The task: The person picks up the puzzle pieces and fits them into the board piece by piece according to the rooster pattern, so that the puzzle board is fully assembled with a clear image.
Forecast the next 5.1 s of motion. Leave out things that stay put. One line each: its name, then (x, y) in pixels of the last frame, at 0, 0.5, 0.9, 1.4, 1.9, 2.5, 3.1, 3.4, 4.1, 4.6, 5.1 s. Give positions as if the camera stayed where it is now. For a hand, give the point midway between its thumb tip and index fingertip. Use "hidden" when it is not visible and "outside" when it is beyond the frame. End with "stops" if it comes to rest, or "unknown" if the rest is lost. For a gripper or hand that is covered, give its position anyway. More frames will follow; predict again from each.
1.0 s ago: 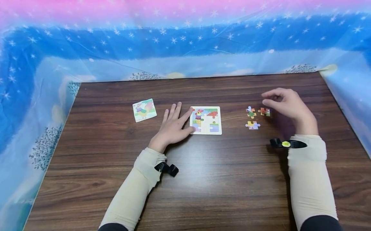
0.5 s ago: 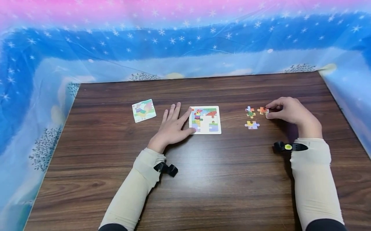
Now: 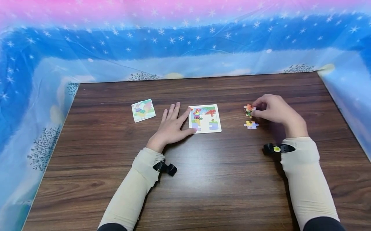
red-orange puzzle piece: (250, 108) (216, 113) (212, 116) stops
yellow and lavender puzzle piece: (251, 125) hidden hidden hidden hidden (251, 124) (242, 122) (237, 121) (222, 122) (204, 125) (203, 127)
right hand: (245, 110) (215, 114) (209, 118) (208, 118) (209, 115) (245, 126) (238, 124) (233, 122) (217, 123) (199, 126) (197, 127)

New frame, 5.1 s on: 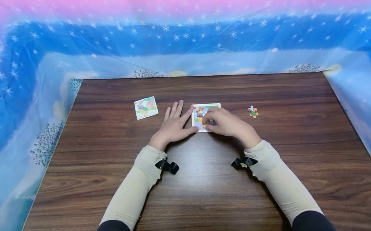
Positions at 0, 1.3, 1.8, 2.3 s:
green multicolored puzzle piece: (253, 112) (252, 111) (240, 109) (208, 116)
right hand: (200, 126) (244, 112) (232, 108) (204, 114)

